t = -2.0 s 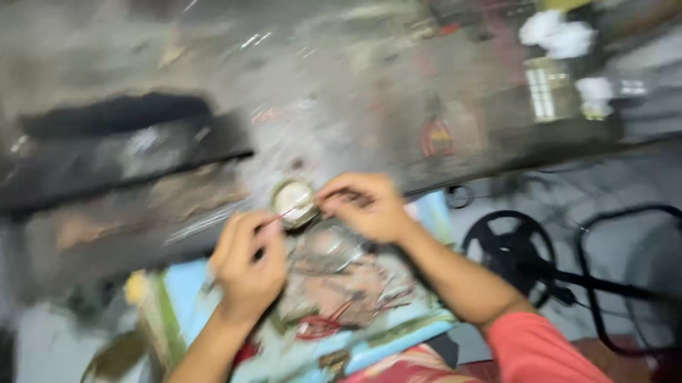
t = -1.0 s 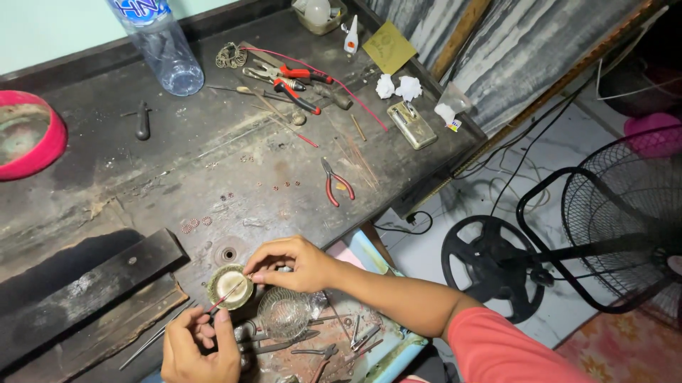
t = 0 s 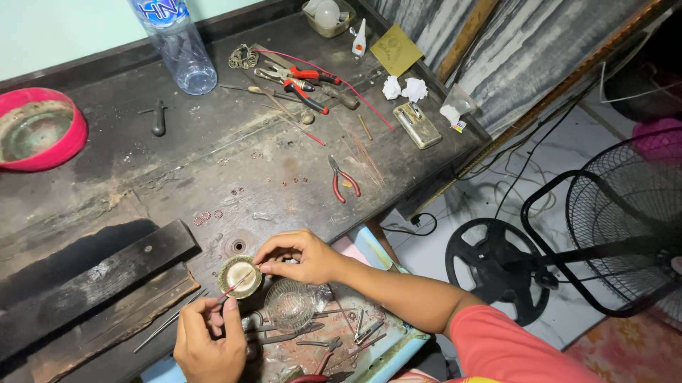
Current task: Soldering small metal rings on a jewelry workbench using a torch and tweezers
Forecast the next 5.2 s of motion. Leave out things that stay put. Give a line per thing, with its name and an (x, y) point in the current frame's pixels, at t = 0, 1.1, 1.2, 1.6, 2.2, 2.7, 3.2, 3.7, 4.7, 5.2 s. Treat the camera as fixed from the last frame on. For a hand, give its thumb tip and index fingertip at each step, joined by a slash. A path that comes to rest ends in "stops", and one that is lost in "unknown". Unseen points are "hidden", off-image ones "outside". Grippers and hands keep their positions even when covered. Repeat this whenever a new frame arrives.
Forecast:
light blue tool drawer: (314, 328) (314, 328) (314, 328) (314, 328) (314, 328) (314, 328) (314, 328) (314, 328) (314, 328) (299, 354)
left hand: (226, 298)/(215, 302) (231, 301)/(220, 302) (231, 301)/(221, 303) (231, 301)/(221, 303) (230, 301)/(220, 302) (231, 303)/(221, 311) (226, 312)/(212, 322) (224, 309)/(214, 316) outside outside
right hand: (261, 269)/(255, 264) (262, 270)/(256, 264) (261, 269)/(255, 264) (262, 270)/(256, 264) (261, 270)/(255, 265) (220, 264)/(215, 261) (155, 253)/(147, 250) (164, 243)/(150, 228) unknown

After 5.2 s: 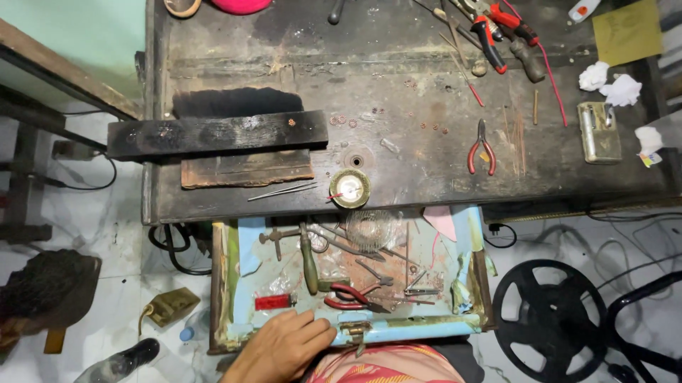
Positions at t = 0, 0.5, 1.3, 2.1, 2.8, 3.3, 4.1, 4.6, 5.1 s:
light blue tool drawer: (350, 277) (352, 238) stops
metal gas soldering torch: hidden hidden hidden (228, 240) (331, 210) (360, 209) (346, 220) (304, 222) (266, 210)
red lighter: (274, 301) (274, 301) (274, 301) (274, 301) (283, 228) (285, 216) (316, 192) (256, 240) (256, 240)
left hand: (328, 340)/(330, 334) (322, 264)/(306, 246) (131, 160)/(136, 156) (260, 273)/(271, 278) (282, 236)/(279, 232) (289, 226)/(289, 219) (312, 175)/(324, 197) (311, 260)/(306, 246) (270, 261)/(257, 230)

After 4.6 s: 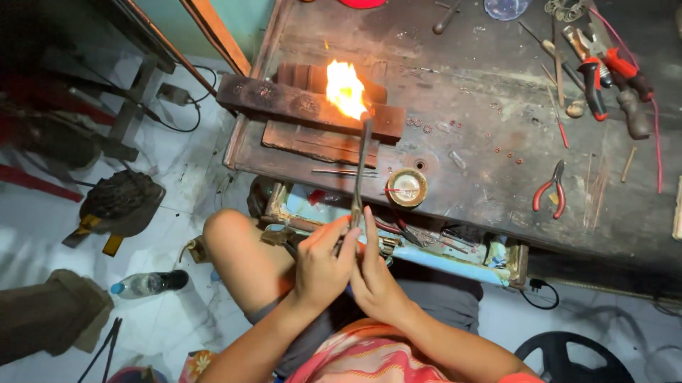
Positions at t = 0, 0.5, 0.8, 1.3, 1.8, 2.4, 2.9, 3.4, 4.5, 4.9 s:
metal gas soldering torch: (358, 197) (333, 172) (339, 171) (332, 162) (341, 159) (339, 165) (331, 161) (336, 163) stops
left hand: (355, 232)/(354, 219) (323, 217)/(321, 187) (324, 215)/(325, 184) (319, 207)/(320, 178) (324, 202)/(324, 173) (320, 207)/(324, 178) (314, 204)/(317, 175) (316, 207)/(320, 176) (318, 198)/(323, 169) (319, 202)/(326, 173)
right hand: (350, 258)/(372, 210) (404, 263)/(408, 231) (404, 261)/(406, 247) (402, 275)/(405, 245) (433, 221)/(436, 225) stops

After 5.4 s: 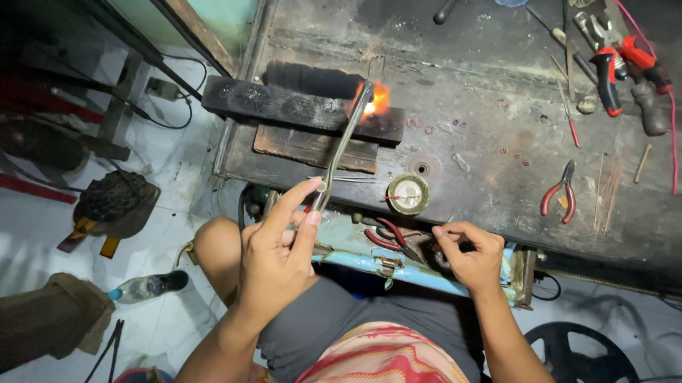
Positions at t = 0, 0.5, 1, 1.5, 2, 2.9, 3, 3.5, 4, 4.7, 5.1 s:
metal gas soldering torch: (332, 168) (335, 178) (335, 166) (339, 176) (347, 176) (333, 168) (327, 171) (346, 173) (326, 175) (338, 168) (329, 181)
left hand: (311, 216)/(317, 184) (313, 227)/(320, 195) (314, 213)/(322, 181) (318, 225)/(326, 193) (323, 222)/(332, 192) (312, 216)/(318, 185) (308, 221)/(312, 187) (322, 219)/(331, 188) (306, 224)/(312, 192) (316, 214)/(326, 185) (308, 230)/(314, 197)

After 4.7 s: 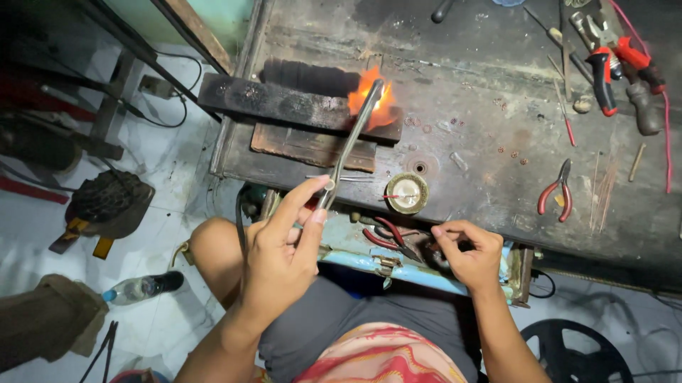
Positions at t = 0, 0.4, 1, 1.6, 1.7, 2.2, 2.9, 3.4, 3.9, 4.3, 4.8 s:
metal gas soldering torch: (339, 167) (330, 180) (337, 169) (345, 172) (334, 173) (334, 175) (338, 180) (338, 177) (337, 181) (332, 176) (329, 174)
left hand: (316, 213)/(326, 184) (308, 229)/(315, 196) (315, 217)/(322, 185) (323, 223)/(331, 190) (315, 223)/(323, 190) (314, 223)/(321, 188) (314, 230)/(321, 198) (316, 224)/(324, 192) (314, 229)/(320, 196) (311, 223)/(317, 190) (308, 222)/(314, 188)

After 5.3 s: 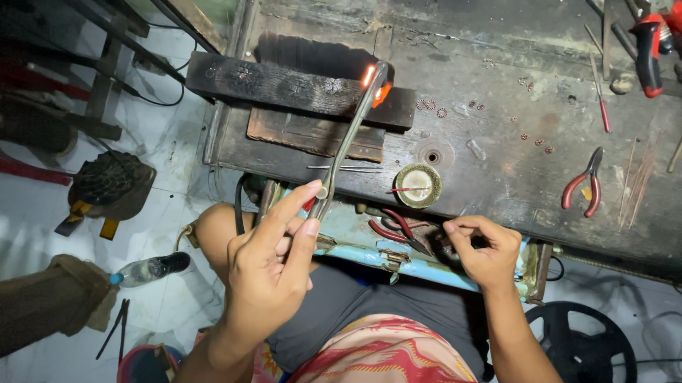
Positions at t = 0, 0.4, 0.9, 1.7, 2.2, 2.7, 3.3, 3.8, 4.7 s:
metal gas soldering torch: (331, 171) (333, 167) (335, 165) (355, 168) (248, 114) (14, 8) hidden hidden hidden
left hand: (309, 225)/(314, 187) (310, 218)/(315, 181) (312, 215)/(319, 179) (330, 217)/(340, 181) (251, 189)/(224, 148) (29, 53)/(27, 26) (202, 80)/(210, 72) (217, 112)/(216, 101) (389, 271)/(384, 248)
right hand: (450, 224)/(453, 226) (449, 222)/(452, 226) (450, 222)/(452, 226) (447, 223)/(448, 226) (446, 224)/(446, 226) (432, 226)/(440, 229) (459, 236)/(462, 241) unknown

